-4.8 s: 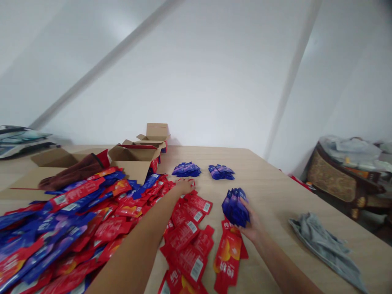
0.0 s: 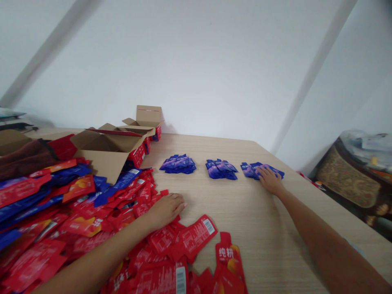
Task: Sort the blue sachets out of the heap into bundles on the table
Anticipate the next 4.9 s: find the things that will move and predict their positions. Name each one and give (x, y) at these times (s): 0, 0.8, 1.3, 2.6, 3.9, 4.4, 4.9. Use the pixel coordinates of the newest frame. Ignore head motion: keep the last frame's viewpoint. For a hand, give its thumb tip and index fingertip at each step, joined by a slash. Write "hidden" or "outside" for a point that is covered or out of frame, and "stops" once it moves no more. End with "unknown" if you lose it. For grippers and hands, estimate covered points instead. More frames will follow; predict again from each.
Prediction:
right hand: (261, 177)/(258, 168) (268, 182)/(272, 171) (276, 180)/(277, 177) (260, 172)/(253, 165) unknown

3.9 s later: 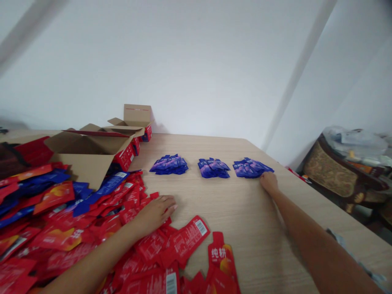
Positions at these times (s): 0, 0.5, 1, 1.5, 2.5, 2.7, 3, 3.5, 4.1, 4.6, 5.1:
blue sachet: hidden hidden hidden hidden hidden hidden hidden hidden hidden outside (245, 189)
blue sachet: hidden hidden hidden hidden hidden hidden hidden hidden (48, 232) (67, 248) (141, 216)
left hand: (175, 207)/(177, 204) (175, 207)/(177, 204) (175, 207)/(178, 204) (175, 207)/(178, 203) (175, 206)/(178, 203) (170, 208)/(172, 203) (73, 228)/(87, 213) outside (35, 270)/(68, 238) (64, 239)/(92, 217) (142, 209)/(147, 203)

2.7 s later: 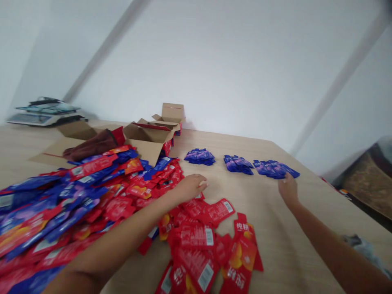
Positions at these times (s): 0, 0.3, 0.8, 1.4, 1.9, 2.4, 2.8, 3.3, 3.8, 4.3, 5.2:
blue sachet: hidden hidden hidden hidden (175, 216) (268, 183) (287, 167) (278, 165) hidden hidden hidden
blue sachet: hidden hidden hidden (142, 182) (166, 186) (186, 186) (188, 190) (189, 191) (189, 189) (214, 186) (279, 164)
left hand: (207, 184)/(206, 182) (154, 182)/(157, 176) (82, 224)/(91, 200) (137, 200)/(150, 188) (168, 180)/(174, 174) (187, 182)/(189, 179) (190, 185)/(192, 182) (190, 185)/(193, 183) (188, 181)/(194, 180) (210, 178)/(217, 178) (195, 193)/(197, 195)
right hand: (279, 179)/(281, 172) (225, 208)/(218, 194) (169, 242)/(158, 227) (172, 239)/(165, 223) (180, 219)/(177, 208) (274, 191)/(272, 185) (285, 172)/(281, 166) (270, 168)/(268, 163) (257, 173)/(254, 165) (223, 194)/(219, 196) (278, 164)/(275, 163)

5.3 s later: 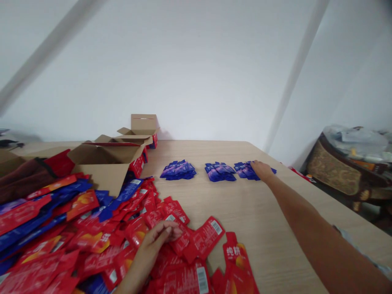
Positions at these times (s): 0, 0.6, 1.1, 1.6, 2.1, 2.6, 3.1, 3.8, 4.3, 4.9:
bundle of blue sachets: (251, 170) (254, 169) (256, 170) (257, 169) (257, 169) (258, 169) (258, 169) (260, 175) stops
small pile of red sachets: (185, 279) (185, 279) (185, 279) (185, 279) (185, 279) (185, 279) (185, 279) (185, 279) outside outside
left hand: (173, 228)/(177, 228) (173, 228)/(178, 228) (173, 228)/(177, 228) (173, 227)/(177, 229) (173, 227)/(177, 229) (171, 226)/(177, 228) (171, 227)/(177, 228) (169, 229)/(176, 232) (7, 264)/(13, 242) (42, 244)/(60, 212)
right hand: (255, 167)/(252, 166) (252, 175)/(249, 170) (239, 173)/(235, 170) (246, 175)/(242, 171) (242, 175)/(243, 170) (248, 175)/(245, 169) (246, 175)/(243, 171) (240, 182)/(237, 172) outside outside/(173, 282)

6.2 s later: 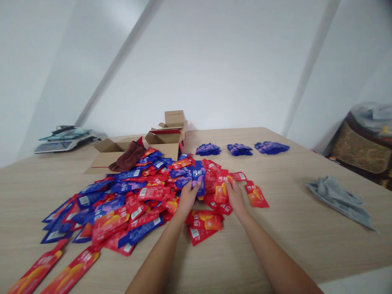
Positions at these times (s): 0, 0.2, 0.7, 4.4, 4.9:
bunch of blue sachets: (198, 179) (213, 183) (220, 187) (227, 196) (229, 191)
red sachet with orange fruit print: (222, 188) (225, 202) hidden hidden hidden
blue sachet: hidden hidden hidden (219, 181) (220, 190)
left hand: (203, 183)/(201, 187) (211, 185)/(212, 188) (187, 182)/(190, 172) (213, 187)/(208, 191) (223, 195)/(219, 198)

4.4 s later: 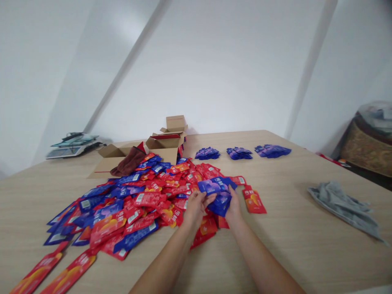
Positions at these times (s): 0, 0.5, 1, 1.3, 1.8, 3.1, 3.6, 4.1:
bunch of blue sachets: (222, 201) (223, 196) (217, 199) (213, 200) (216, 199) (215, 201) stops
blue sachet: (213, 186) (215, 195) (212, 196) (211, 197) hidden hidden hidden hidden
left hand: (207, 192)/(202, 196) (217, 200)/(213, 203) (201, 191)/(202, 208) (206, 185)/(206, 187) (208, 184)/(210, 181) (190, 186)/(193, 188) (193, 197)/(192, 191) (182, 183)/(185, 178)
right hand: (226, 186)/(221, 187) (226, 185)/(224, 186) (219, 189)/(221, 188) (214, 191)/(214, 188) (217, 192)/(217, 190) (222, 194)/(221, 192) (221, 192)/(220, 192) (219, 195)/(218, 194)

